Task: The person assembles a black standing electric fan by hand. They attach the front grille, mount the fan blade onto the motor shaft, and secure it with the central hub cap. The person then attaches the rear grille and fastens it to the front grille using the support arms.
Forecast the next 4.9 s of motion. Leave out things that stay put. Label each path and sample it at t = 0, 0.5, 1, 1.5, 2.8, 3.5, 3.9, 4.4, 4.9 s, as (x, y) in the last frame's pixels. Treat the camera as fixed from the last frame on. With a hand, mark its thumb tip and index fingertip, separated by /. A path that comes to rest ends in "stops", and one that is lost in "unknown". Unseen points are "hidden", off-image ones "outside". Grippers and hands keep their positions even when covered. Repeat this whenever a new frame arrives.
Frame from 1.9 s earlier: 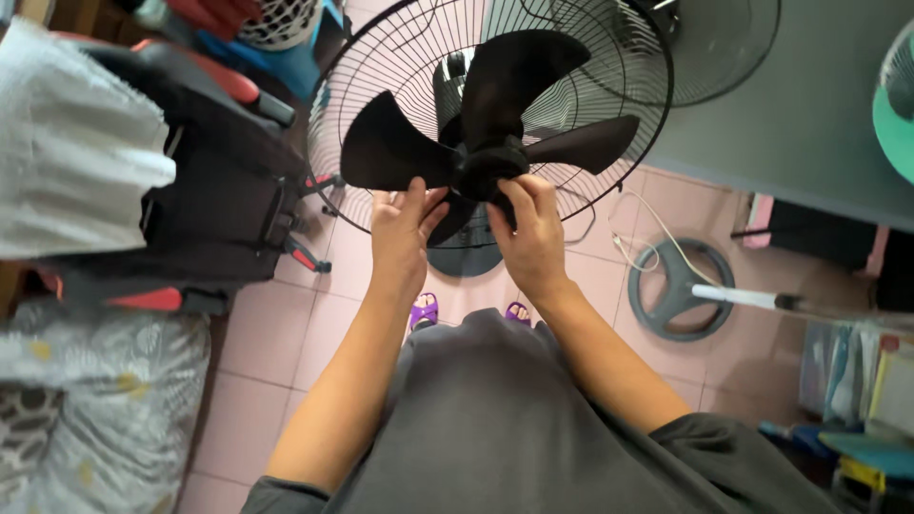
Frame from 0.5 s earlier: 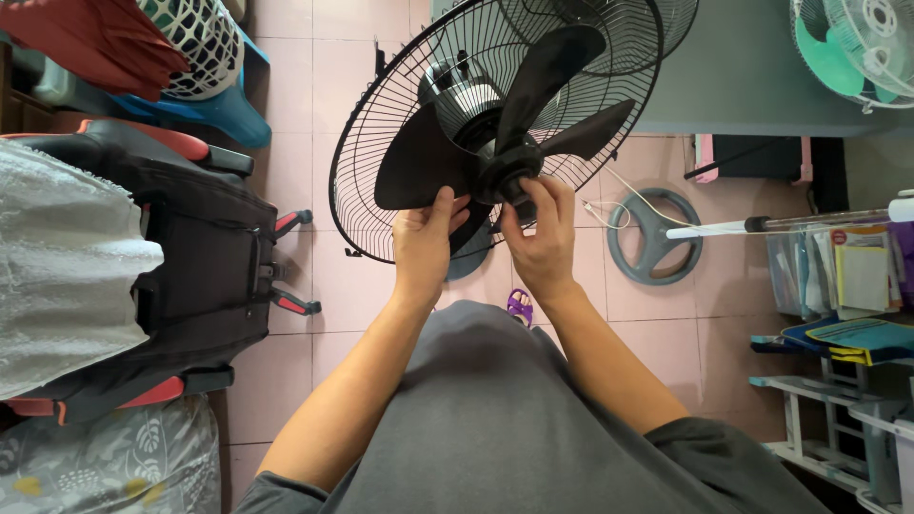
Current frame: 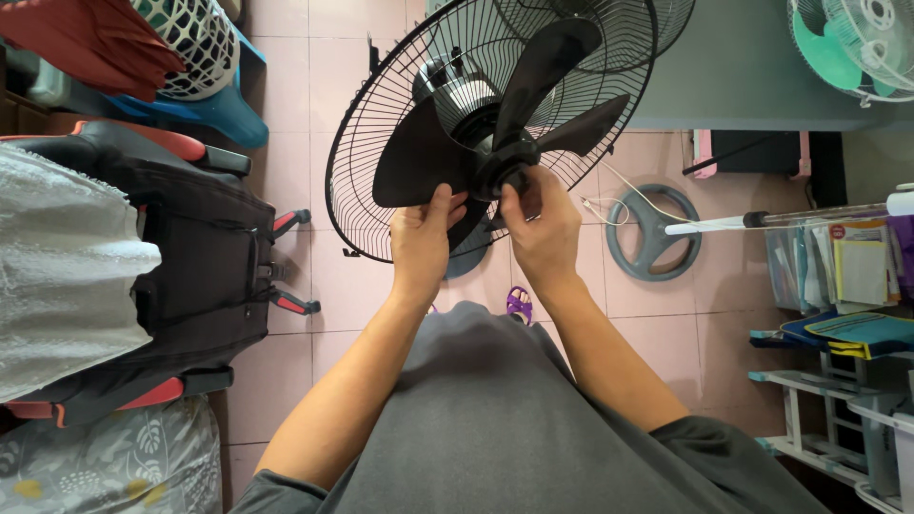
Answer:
right hand: (507, 188)/(523, 171) (509, 185)/(521, 185) (517, 182)/(523, 183) (518, 179)/(525, 206) (512, 191)/(527, 191) (508, 191)/(525, 187) (524, 185)/(511, 210) (507, 205)/(523, 184) (506, 205)/(526, 186)

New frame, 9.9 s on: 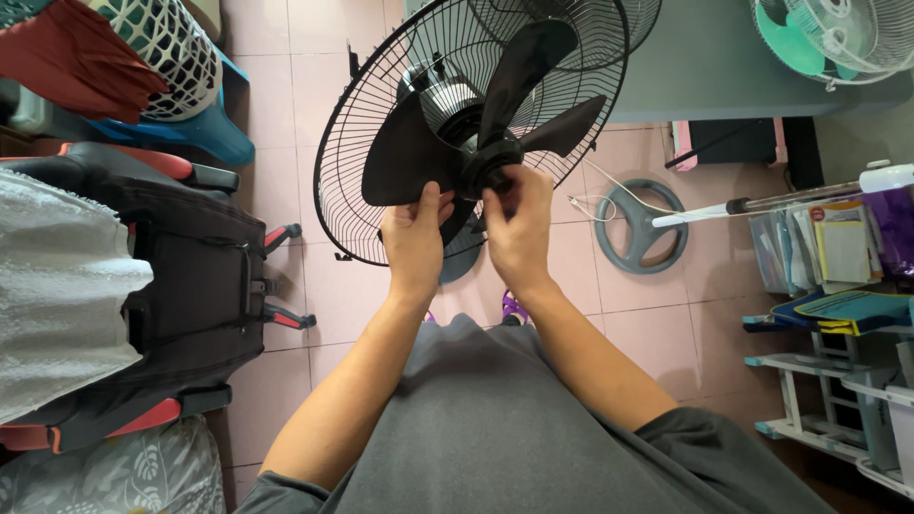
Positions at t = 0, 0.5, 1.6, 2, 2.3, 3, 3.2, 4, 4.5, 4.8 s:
left hand: (432, 186)/(437, 178) (426, 183)/(431, 175) (422, 179)/(437, 177) (419, 178)/(434, 174) (444, 181)/(437, 171) (442, 178)/(441, 178) (443, 180)/(440, 177) (458, 182)/(458, 176) stops
right hand: (486, 194)/(504, 171) (478, 192)/(510, 166) (485, 181)/(500, 169) (482, 172)/(498, 168) (484, 181)/(496, 158) (482, 185)/(499, 162) (482, 189)/(511, 163) (486, 202)/(491, 179) stops

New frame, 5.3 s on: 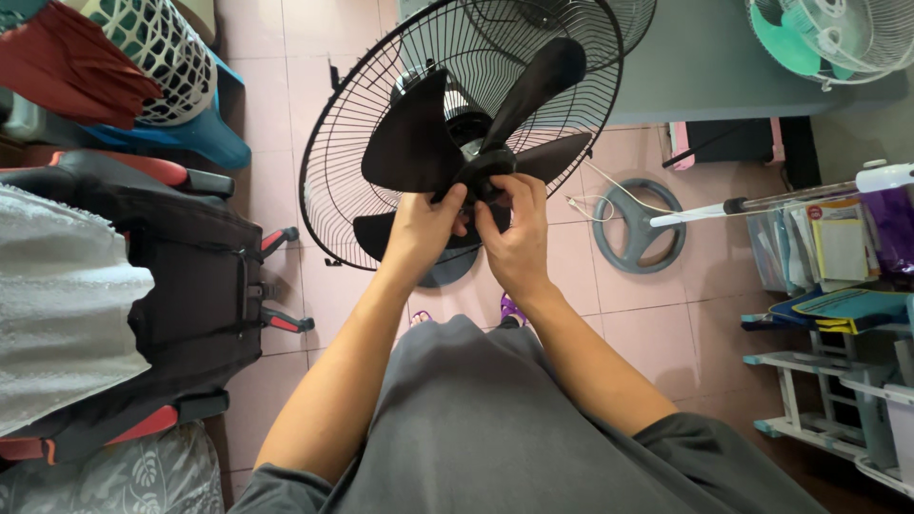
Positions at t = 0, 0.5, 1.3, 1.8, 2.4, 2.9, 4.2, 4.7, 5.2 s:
black fan blade: (484, 166) (486, 164) (468, 210) (455, 196) (445, 197) (443, 199) (464, 202) (462, 194) (470, 188)
black hub cap: (493, 194) (494, 186) (480, 223) (479, 232) (486, 227) (482, 237) hidden (281, 196) (284, 202)
black standing fan with rear grille: (460, 117) (452, 114) (430, 148) (417, 147) (407, 142) (418, 140) (429, 141) (418, 132) (419, 117)
left hand: (464, 187)/(459, 183) (464, 196)/(462, 192) (453, 241)/(454, 246) (442, 232)/(432, 205) (435, 228)/(416, 202) (436, 246)/(392, 225) (308, 167)/(293, 155) (296, 159)/(288, 152) (309, 174)/(311, 138)
right hand: (479, 207)/(494, 179) (485, 198)/(509, 184) (475, 222)/(486, 221) (477, 229)/(476, 253) (477, 240)/(481, 225) (467, 252)/(495, 246) (433, 228)/(496, 170) (467, 223)/(501, 170) (451, 221)/(505, 161)

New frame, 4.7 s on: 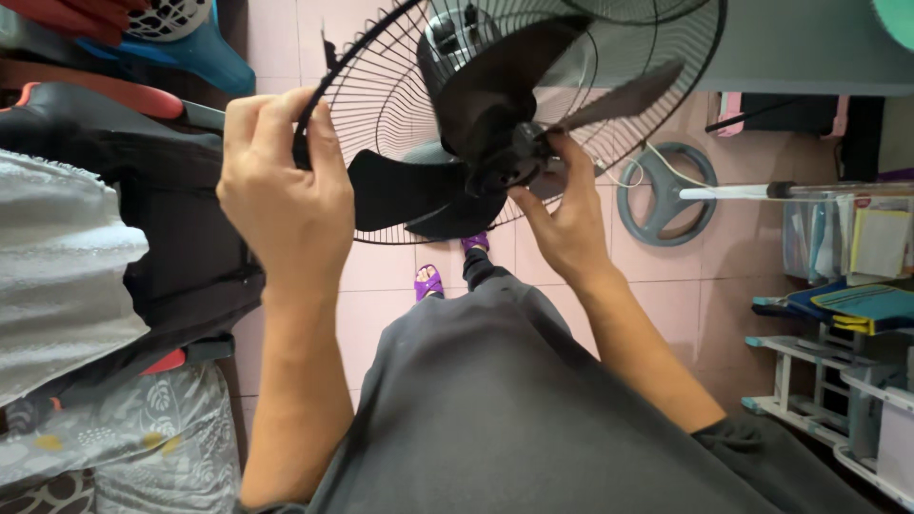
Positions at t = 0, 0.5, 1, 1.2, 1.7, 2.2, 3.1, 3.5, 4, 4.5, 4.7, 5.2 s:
black fan blade: (507, 157) (519, 152) (517, 160) (514, 177) (536, 182) (597, 238) (587, 203) (587, 226) (558, 184) (573, 188) (572, 179) (585, 178)
black hub cap: (303, 147) (307, 156) (311, 165) (302, 171) (349, 195) (362, 208) (367, 155) (365, 186) (363, 226) (393, 239) (455, 300) hidden
black standing fan with rear grille: (476, 79) (480, 63) (479, 79) (484, 86) (480, 97) (483, 92) (479, 64) (514, 102) (510, 116) (529, 106) stops
left hand: (324, 101)/(314, 90) (339, 123)/(346, 75) (360, 135)/(340, 81) (373, 148)/(340, 94) (369, 157)/(357, 116) (414, 202)/(390, 146) (412, 160)/(388, 100) (413, 158)/(403, 118) (402, 206)/(392, 177) (461, 217)/(379, 165) (519, 221)/(470, 224) (584, 210)/(556, 182)
right hand: (509, 192)/(556, 133) (490, 188)/(568, 125) (481, 197)/(569, 131) (478, 203)/(561, 144) (495, 212)/(574, 146) (540, 245)/(567, 206) (553, 237)/(562, 210) (529, 247)/(562, 198) (583, 222)/(627, 152) (591, 212)/(607, 169) (582, 205)/(603, 164) (584, 200)/(603, 166)

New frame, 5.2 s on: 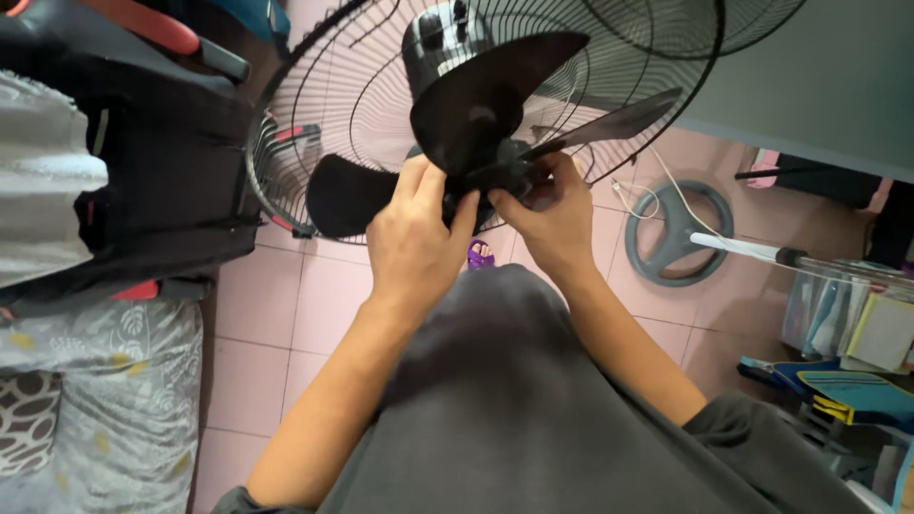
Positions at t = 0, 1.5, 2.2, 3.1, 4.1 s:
black fan blade: (493, 168) (472, 180) (476, 196) (471, 186) (464, 202)
black standing fan with rear grille: (457, 71) (457, 71) (460, 84) (463, 76) (459, 101)
left hand: (472, 194)/(448, 156) (458, 209)/(445, 182) (454, 218)/(437, 177) (453, 206)/(440, 180) (447, 222)/(434, 190)
right hand: (495, 194)/(526, 168) (486, 198)/(514, 144) (502, 227)/(518, 174) (579, 193)/(567, 164) (493, 167)/(472, 175)

